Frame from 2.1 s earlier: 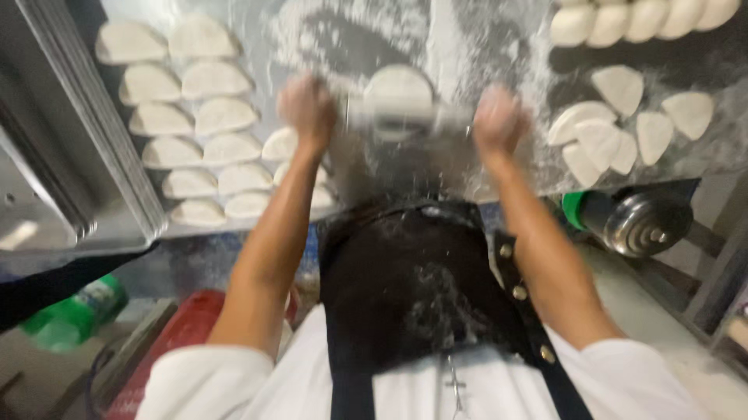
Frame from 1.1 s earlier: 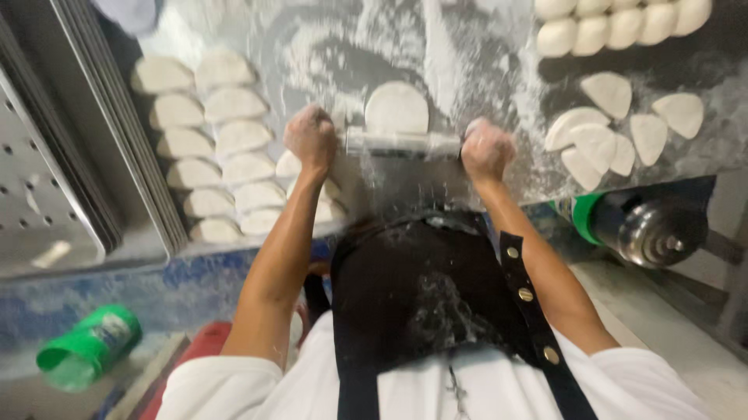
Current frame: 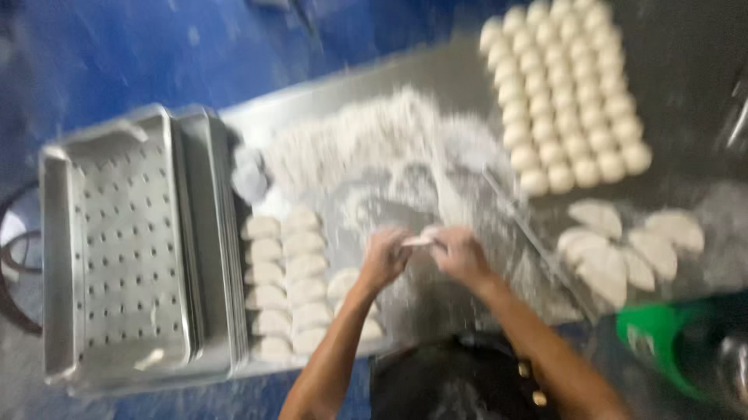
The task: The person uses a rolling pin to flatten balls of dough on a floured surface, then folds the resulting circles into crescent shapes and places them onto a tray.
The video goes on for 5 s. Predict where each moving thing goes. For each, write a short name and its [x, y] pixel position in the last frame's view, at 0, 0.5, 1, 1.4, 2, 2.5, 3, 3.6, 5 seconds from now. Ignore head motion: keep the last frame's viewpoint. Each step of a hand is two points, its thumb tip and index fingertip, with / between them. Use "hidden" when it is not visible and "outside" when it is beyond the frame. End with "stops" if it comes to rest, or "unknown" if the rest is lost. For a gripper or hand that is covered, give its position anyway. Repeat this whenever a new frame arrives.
metal rolling pin: [538, 241] [538, 241] [538, 241] [530, 241] [464, 255] [461, 250] [535, 229] [548, 232] [548, 232]
flattened dough piece: [421, 240] [434, 251] [415, 269] [444, 265] [453, 255] [453, 255] [450, 246] [451, 212] [454, 243]
left hand: [409, 245]/[410, 234] [424, 277]/[428, 268] [418, 287]/[435, 270] [439, 281]/[447, 257] [395, 239]/[398, 237] [396, 229]/[396, 228] [428, 232]/[437, 221] [434, 230]/[435, 224] [437, 267]/[433, 245]
right hand: [432, 242]/[425, 234] [460, 233]/[454, 223] [549, 277]/[568, 271] [573, 282]/[567, 279] [529, 247]/[524, 256] [533, 247]/[526, 252] [589, 273]/[587, 272] [462, 232]/[465, 224] [462, 250]/[464, 235]

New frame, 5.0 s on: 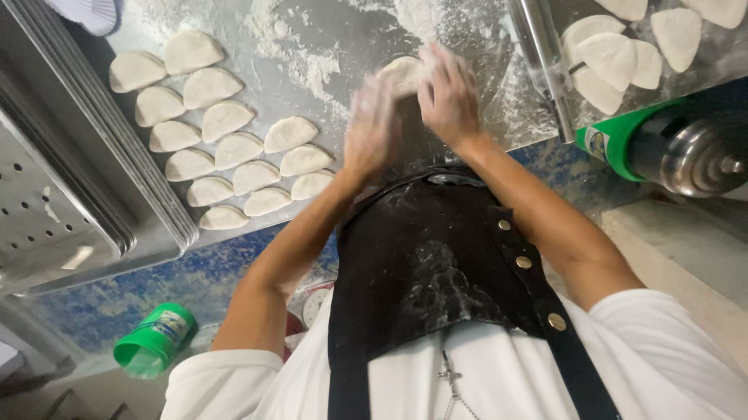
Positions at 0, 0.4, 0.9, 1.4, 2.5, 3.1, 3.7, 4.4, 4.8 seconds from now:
flattened dough piece: [403, 77] [412, 67] [408, 87] [297, 66] stops
bunch of white paper liners: [84, 9] [84, 9] [84, 9] [84, 9] [261, 120] [158, 260] [24, 177] [61, 235] [36, 255]
left hand: [389, 111]/[381, 81] [405, 118]/[404, 81] [406, 97]/[405, 83] [226, 51]/[216, 38] [238, 138]/[240, 126] [27, 323]/[53, 320] outside outside/[12, 253] outside
right hand: [420, 84]/[423, 61] [414, 107]/[414, 68] [422, 93]/[411, 63] [454, 67]/[461, 48] [190, 136]/[201, 98] [115, 243]/[131, 236] outside [43, 222]/[63, 224] outside/[34, 247]

